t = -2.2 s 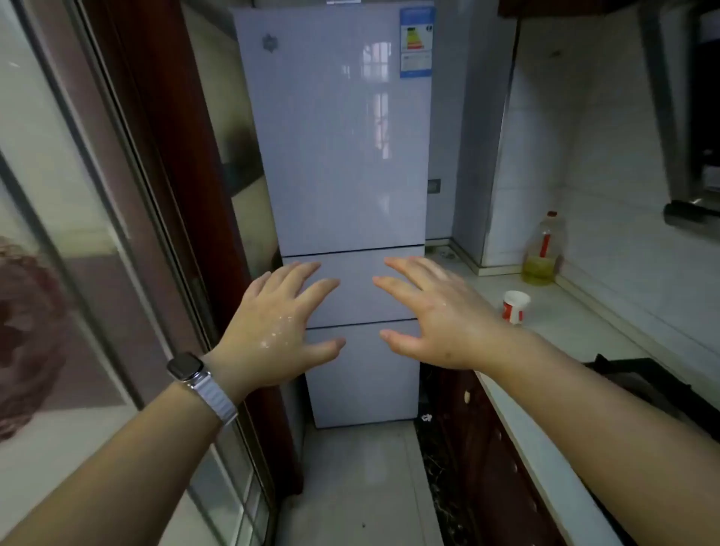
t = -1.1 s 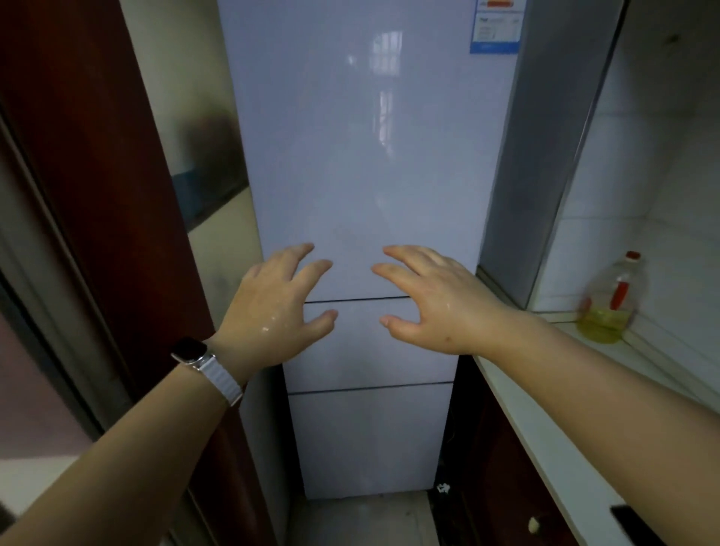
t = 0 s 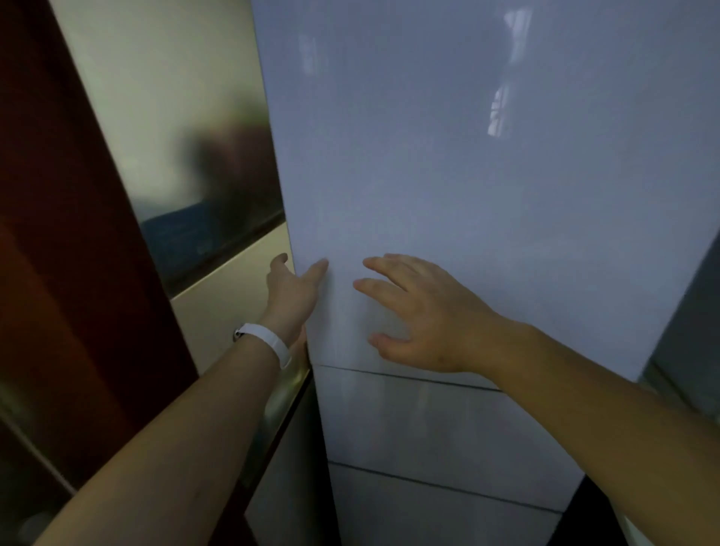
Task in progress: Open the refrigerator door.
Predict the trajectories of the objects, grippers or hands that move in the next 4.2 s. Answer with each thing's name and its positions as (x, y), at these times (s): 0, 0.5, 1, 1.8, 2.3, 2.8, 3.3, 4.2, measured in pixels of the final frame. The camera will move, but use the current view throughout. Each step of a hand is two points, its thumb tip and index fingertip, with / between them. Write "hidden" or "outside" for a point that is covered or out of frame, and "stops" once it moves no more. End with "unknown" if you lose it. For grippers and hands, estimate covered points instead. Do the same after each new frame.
white upper refrigerator door: (478, 169) (467, 166) (464, 172) (466, 182) (436, 226) (672, 342) hidden hidden
left hand: (323, 256)/(281, 254) (332, 246)/(303, 245) (328, 255)/(297, 255) (303, 317)/(275, 300) (286, 447)/(278, 371) outside unknown
right hand: (373, 336)/(364, 284) (369, 310)/(360, 265) (360, 323)/(346, 279) (326, 411)/(318, 331) outside/(306, 519) unknown

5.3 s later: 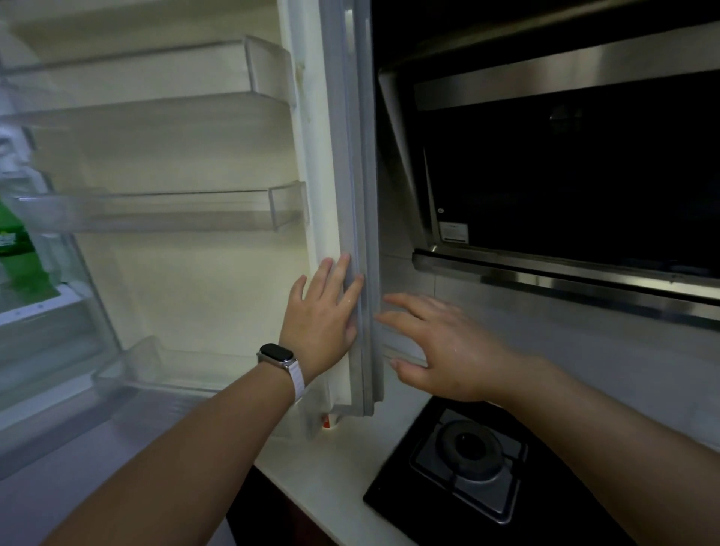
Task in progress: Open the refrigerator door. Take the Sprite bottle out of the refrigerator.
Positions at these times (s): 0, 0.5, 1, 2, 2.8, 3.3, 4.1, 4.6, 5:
white upper refrigerator door: (202, 203) (203, 204) (110, 221) stops
left hand: (348, 321)/(351, 278) (348, 319)/(352, 272) (340, 342)/(331, 295) outside outside outside outside outside outside
right hand: (388, 359)/(371, 307) (391, 352)/(376, 304) (377, 365)/(358, 312) (32, 444)/outside outside outside outside outside outside

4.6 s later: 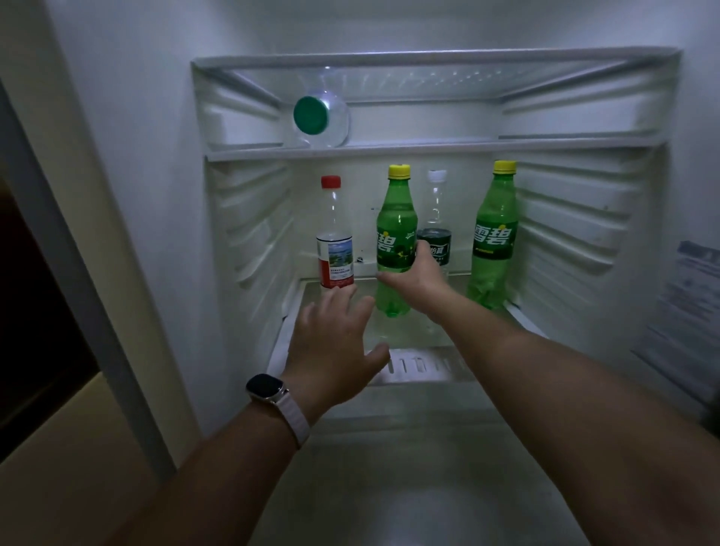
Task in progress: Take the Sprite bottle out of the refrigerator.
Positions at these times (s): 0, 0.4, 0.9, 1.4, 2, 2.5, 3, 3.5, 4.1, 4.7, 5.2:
green Sprite bottle with yellow cap: (396, 242) (409, 253) (417, 280) (435, 318) outside hidden hidden hidden hidden hidden hidden
left hand: (386, 339)/(370, 294) (390, 346)/(375, 294) (400, 395)/(372, 323) (386, 482)/(355, 389) outside unknown
right hand: (375, 274)/(401, 248) (386, 290)/(411, 258) (395, 329)/(420, 281) (403, 391)/(434, 316) outside unknown

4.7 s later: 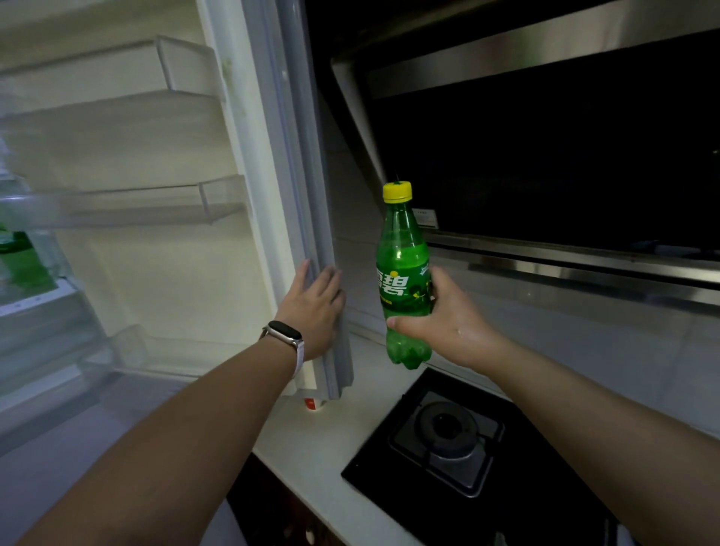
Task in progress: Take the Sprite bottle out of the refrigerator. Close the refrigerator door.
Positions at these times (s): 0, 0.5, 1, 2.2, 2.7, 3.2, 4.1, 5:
white upper refrigerator door: (180, 203) (164, 202) (52, 248) outside outside outside outside (139, 362)
green Sprite bottle with yellow cap: (404, 276) (386, 285) (253, 319) outside outside outside outside outside
left hand: (335, 322)/(340, 286) (300, 369)/(308, 325) (156, 489)/(168, 431) outside outside outside outside outside
right hand: (386, 321)/(404, 276) (371, 335)/(389, 281) (230, 391)/(256, 312) outside outside outside outside outside

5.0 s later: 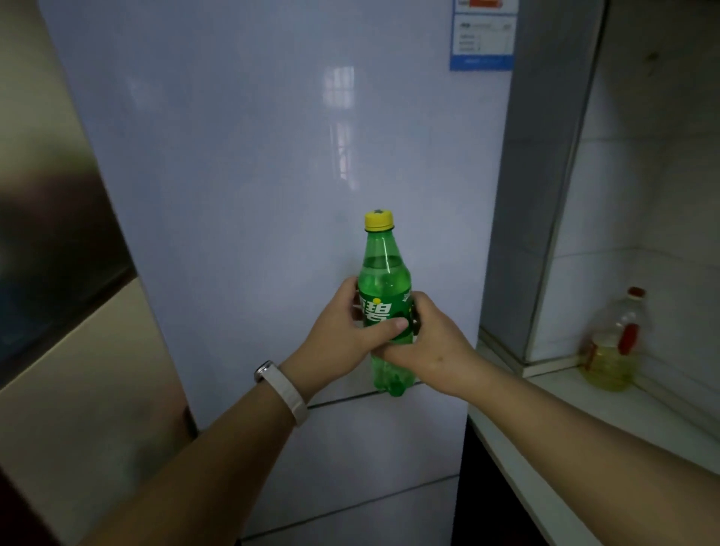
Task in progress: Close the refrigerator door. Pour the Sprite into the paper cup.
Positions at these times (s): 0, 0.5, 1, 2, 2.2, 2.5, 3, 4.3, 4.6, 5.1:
green Sprite bottle with yellow cap: (385, 304) (461, 329) (545, 347) (620, 400) (617, 409) (611, 419) (600, 423) (707, 388) outside hidden
red and white paper cup: (654, 486) (654, 486) (654, 486) (654, 486) (654, 486) (656, 481) (654, 485) outside outside hidden
left hand: (405, 325)/(385, 289) (481, 349)/(467, 314) (569, 372)/(549, 335) (648, 423)/(614, 390) (641, 434)/(614, 401) (628, 444)/(612, 413) (615, 448)/(604, 416) outside/(719, 380) outside unknown
right hand: (371, 346)/(387, 300) (444, 369)/(462, 329) (571, 393)/(595, 376) (703, 499)/outside (690, 506)/(715, 498) (653, 500)/(687, 494) (633, 489)/(672, 481) outside outside unknown

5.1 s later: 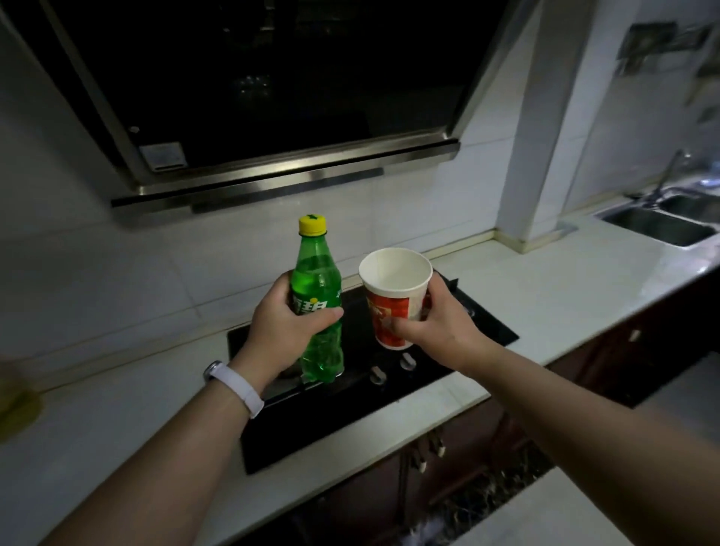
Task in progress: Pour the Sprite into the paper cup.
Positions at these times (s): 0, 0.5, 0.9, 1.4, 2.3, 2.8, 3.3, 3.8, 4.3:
green Sprite bottle with yellow cap: (317, 301) (511, 285) (578, 265) (626, 229) outside (701, 190) (640, 185) (591, 203) (591, 217)
red and white paper cup: (395, 296) (630, 279) (695, 271) outside outside outside (717, 174) (647, 196) (620, 219)
left hand: (339, 312)/(322, 281) (530, 299)/(520, 268) (598, 279)/(588, 252) (642, 240)/(637, 218) outside (711, 200)/(709, 180) (658, 190)/(637, 179) (602, 207)/(584, 196) (601, 222)/(583, 212)
right hand: (385, 323)/(404, 271) (594, 304)/(618, 260) (655, 294)/(694, 264) (699, 264)/outside outside outside (692, 202)/(696, 189) (627, 227)/(621, 213) (609, 250)/(592, 238)

